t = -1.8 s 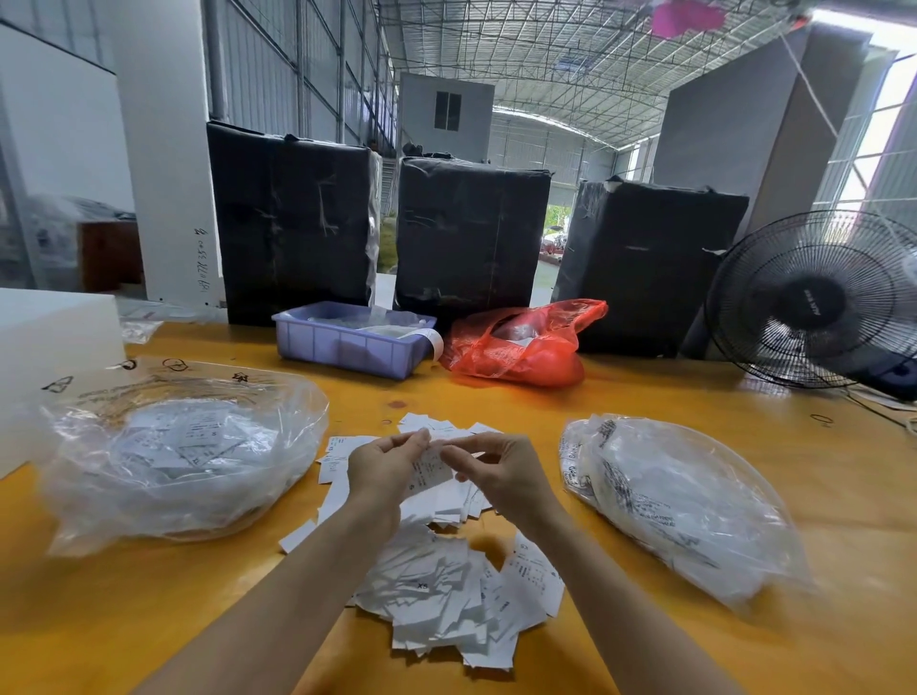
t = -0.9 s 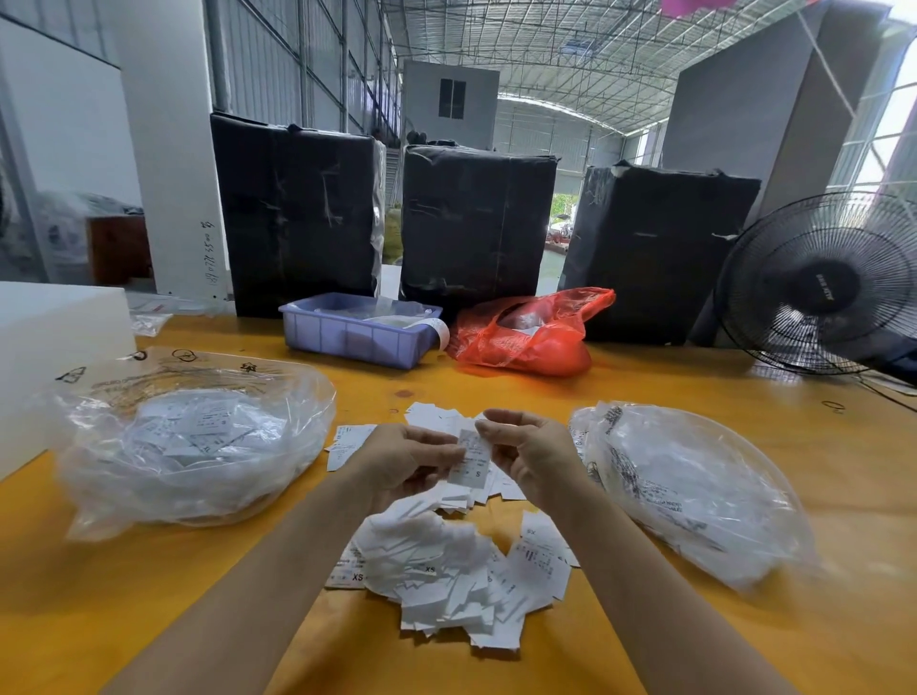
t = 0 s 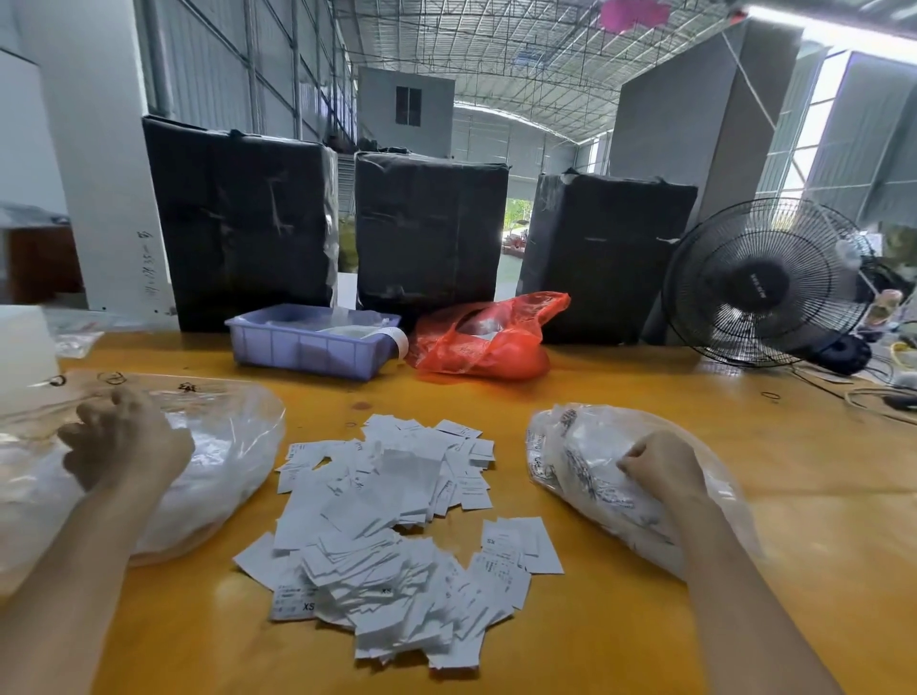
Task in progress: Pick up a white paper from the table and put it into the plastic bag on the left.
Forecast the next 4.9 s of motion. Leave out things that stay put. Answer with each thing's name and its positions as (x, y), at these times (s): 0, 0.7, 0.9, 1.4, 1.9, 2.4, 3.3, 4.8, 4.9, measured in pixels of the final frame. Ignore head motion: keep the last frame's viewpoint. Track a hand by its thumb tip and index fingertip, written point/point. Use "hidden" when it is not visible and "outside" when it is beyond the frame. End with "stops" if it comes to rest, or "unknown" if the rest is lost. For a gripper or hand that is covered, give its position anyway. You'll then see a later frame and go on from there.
white paper label: hidden hidden hidden hidden hidden hidden (466, 495) (449, 423) (447, 425)
small clear plastic sleeve: hidden (423, 443) (417, 444) (424, 441) (410, 458) (412, 460) (415, 454) (423, 463) (422, 463)
left hand: (174, 443)/(114, 410) (420, 369)/(440, 421) (453, 464)/(443, 464) (428, 444)/(428, 458) (407, 465)/(401, 454) (421, 472)/(419, 456) (417, 457)/(415, 455) (434, 466)/(434, 458) (432, 465)/(432, 457)
right hand: (621, 465)/(629, 481) (438, 426)/(435, 425) (431, 433)/(433, 433) (625, 434)/(630, 439) (518, 412)/(508, 418) (464, 499)/(475, 491) (468, 499)/(474, 481) (451, 398)/(450, 396) (449, 402)/(448, 399)

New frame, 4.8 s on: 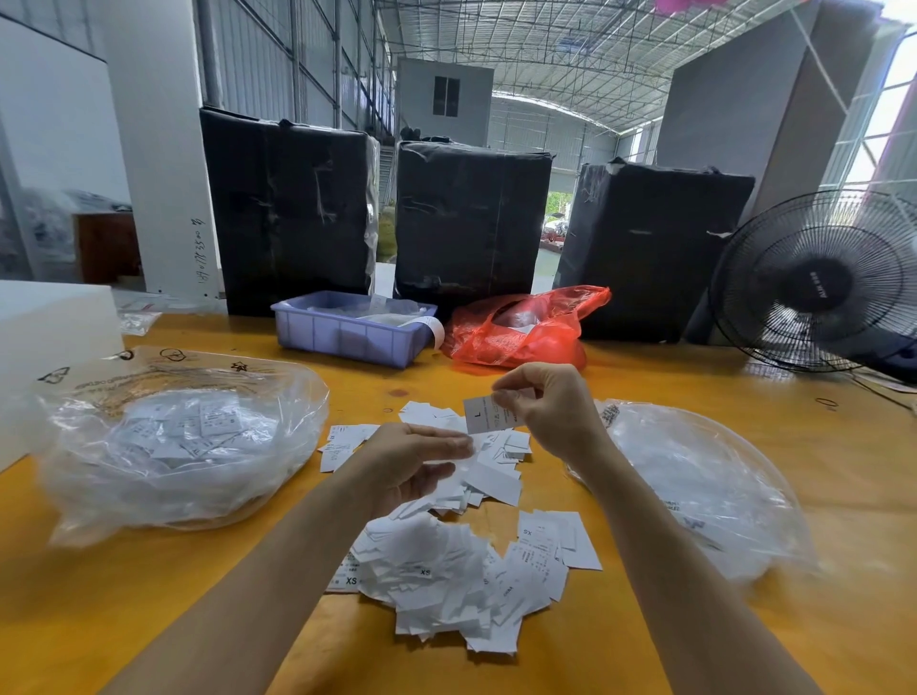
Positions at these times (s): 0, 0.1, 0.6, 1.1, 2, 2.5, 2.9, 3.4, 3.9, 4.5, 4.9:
white paper label: (490, 413) (488, 415) (490, 408) (486, 424) (473, 436) (458, 448) (493, 402) (488, 406) (485, 405) (478, 430) (498, 427)
left hand: (474, 454)/(474, 446) (472, 453)/(472, 445) (466, 435)/(465, 440) (467, 439)/(468, 442) (463, 432)/(464, 432) (458, 422)/(456, 441) (459, 434)/(460, 445) (463, 430)/(463, 439) (463, 430)/(469, 441) (458, 421)/(463, 432) (464, 432)/(467, 436)
right hand: (492, 388)/(492, 385) (490, 391)/(490, 388) (477, 410)/(485, 408) (470, 432)/(481, 428) (478, 419)/(482, 395) (466, 431)/(466, 418) (505, 391)/(510, 374) (499, 390)/(503, 380) (500, 386)/(500, 379) (486, 417)/(487, 406) (483, 419)/(489, 417)

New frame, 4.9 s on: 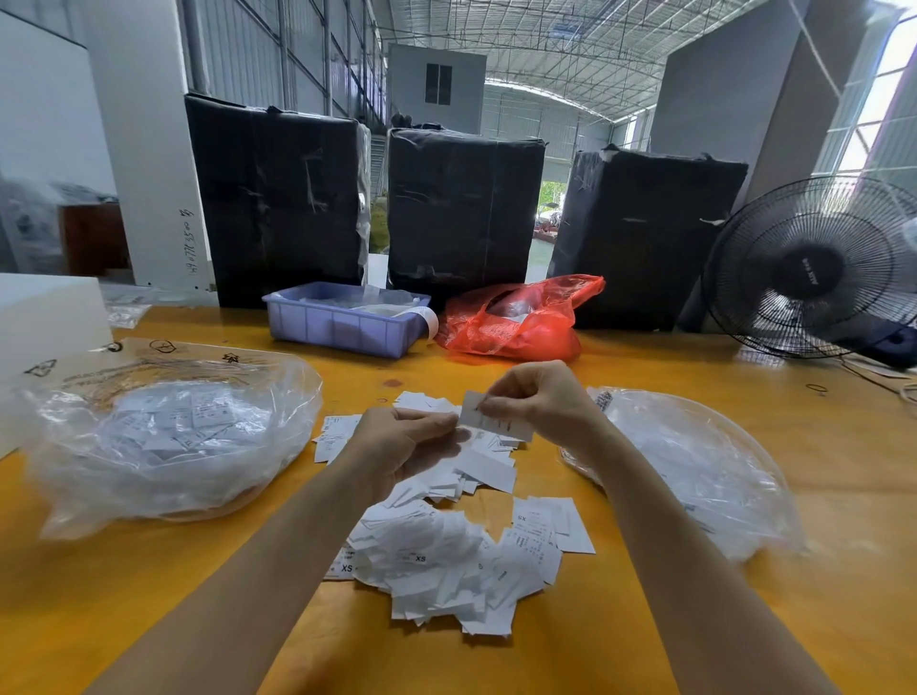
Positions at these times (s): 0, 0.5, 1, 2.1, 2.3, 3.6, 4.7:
white paper label: (491, 414) (488, 410) (484, 406) (484, 434) (476, 445) (443, 436) hidden
left hand: (457, 419)/(461, 424) (461, 421)/(462, 429) (460, 419)/(464, 431) (463, 433)/(466, 437) (468, 431)/(471, 440) (441, 393)/(450, 412) (190, 408)/(176, 405)
right hand: (477, 407)/(482, 405) (479, 404)/(486, 400) (475, 402)/(481, 396) (474, 433)/(478, 427) (464, 447)/(461, 422) (459, 412)/(457, 408) (676, 446)/(686, 452)

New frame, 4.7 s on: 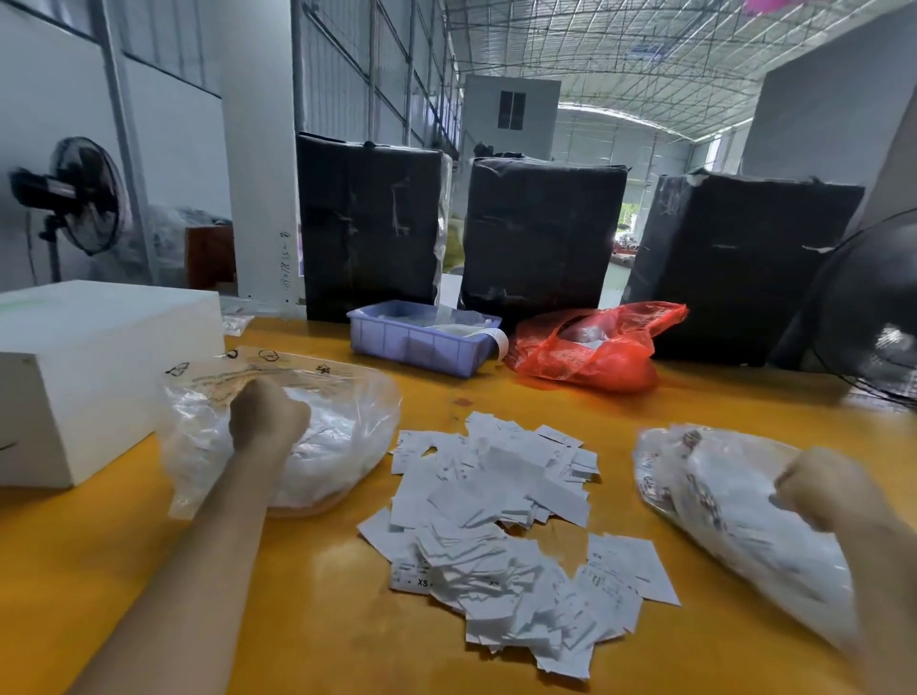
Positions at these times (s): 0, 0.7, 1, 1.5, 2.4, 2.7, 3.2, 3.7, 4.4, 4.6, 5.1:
white paper label: hidden hidden hidden hidden hidden (548, 451) (537, 457) (548, 466) (575, 427) (567, 427) (567, 425)
small clear plastic sleeve: hidden hidden hidden (586, 442) (505, 448) (502, 444) (515, 449) (525, 459) (529, 461) (530, 462) (543, 461)
left hand: (288, 413)/(276, 409) (383, 378)/(345, 333) (418, 381)/(386, 335) (583, 399)/(566, 414) (499, 441)/(488, 433) (501, 434)/(494, 428) (523, 449)/(504, 430) (543, 456)/(526, 453) (535, 454)/(517, 440) (539, 457)/(520, 443) (554, 462)/(537, 447)
right hand: (775, 497)/(787, 505) (760, 506)/(772, 518) (752, 491)/(749, 513) (598, 450)/(598, 431) (567, 492)/(552, 475) (563, 471)/(542, 460) (523, 445)/(522, 447) (526, 453)/(528, 459) (560, 414)/(575, 400) (556, 411)/(578, 386) (563, 399)/(577, 399)

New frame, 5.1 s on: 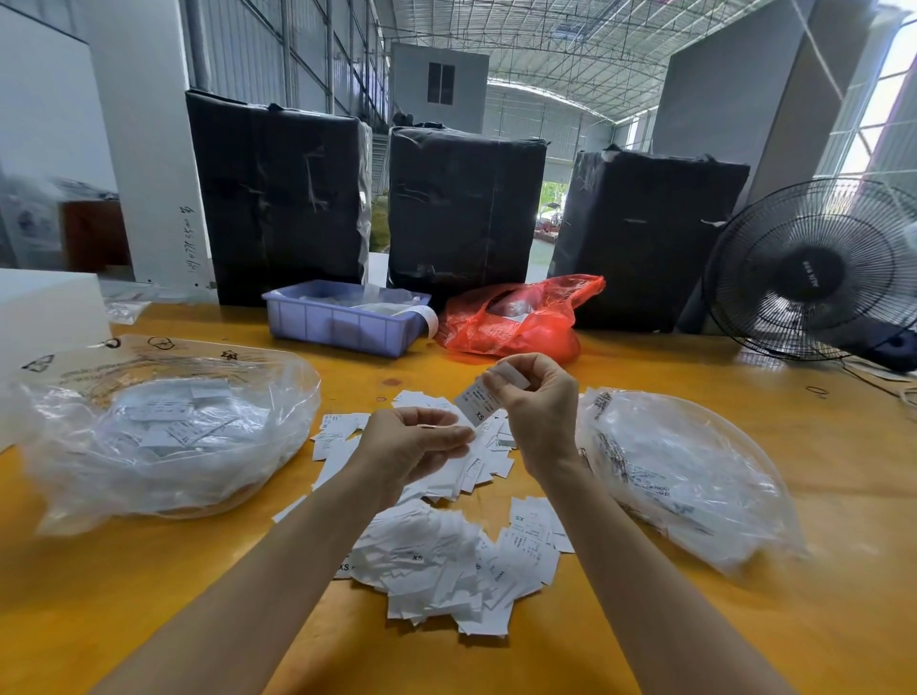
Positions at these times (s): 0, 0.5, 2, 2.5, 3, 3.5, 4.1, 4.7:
white paper label: (486, 396) (471, 409) (447, 438) (296, 362) hidden hidden hidden hidden
small clear plastic sleeve: (464, 433) (455, 429) (444, 440) (296, 362) hidden hidden hidden hidden
small clear plastic sleeve: hidden hidden hidden hidden hidden (578, 347) (473, 427) (456, 407)
left hand: (474, 433)/(458, 419) (461, 426)/(444, 415) (450, 424)/(443, 444) (287, 376)/(281, 373) (196, 409)/(153, 403) (354, 351)/(336, 327) (462, 405)/(459, 395) (465, 416)/(451, 398)
right hand: (482, 371)/(495, 369) (472, 383)/(481, 381) (466, 418)/(466, 418) (616, 390)/(614, 385) (657, 458)/(670, 470) (571, 367)/(562, 374) (470, 381)/(453, 430) (454, 410)/(457, 424)

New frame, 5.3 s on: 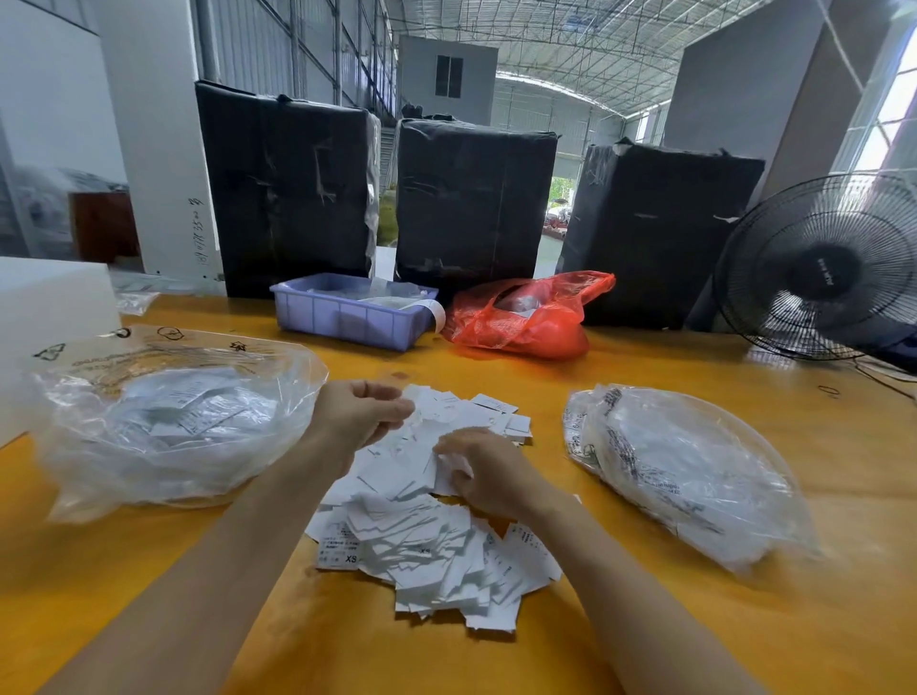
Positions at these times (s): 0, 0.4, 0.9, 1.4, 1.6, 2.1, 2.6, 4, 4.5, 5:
white paper label: (450, 471) (447, 473) (473, 414) (462, 421) (439, 457) (463, 447) (486, 373) (464, 406) (434, 427) (450, 419)
small clear plastic sleeve: (414, 410) (419, 416) (424, 413) (441, 417) (446, 431) (444, 421) (451, 423) (447, 417) (434, 429) (447, 420)
left hand: (415, 408)/(399, 396) (422, 417)/(406, 401) (426, 409)/(413, 404) (443, 408)/(439, 411) (445, 424)/(444, 426) (446, 413)/(439, 415) (455, 419)/(451, 417) (445, 386)/(451, 413) (438, 380)/(444, 407) (432, 378)/(456, 427)
right hand: (458, 465)/(433, 443) (450, 453)/(463, 467) (501, 407)/(483, 413) (455, 438)/(456, 414) (449, 441)/(446, 431) (469, 461)/(470, 459) (468, 383)/(472, 378) (457, 399)/(461, 391) (453, 397)/(446, 393) (477, 414)/(477, 413)

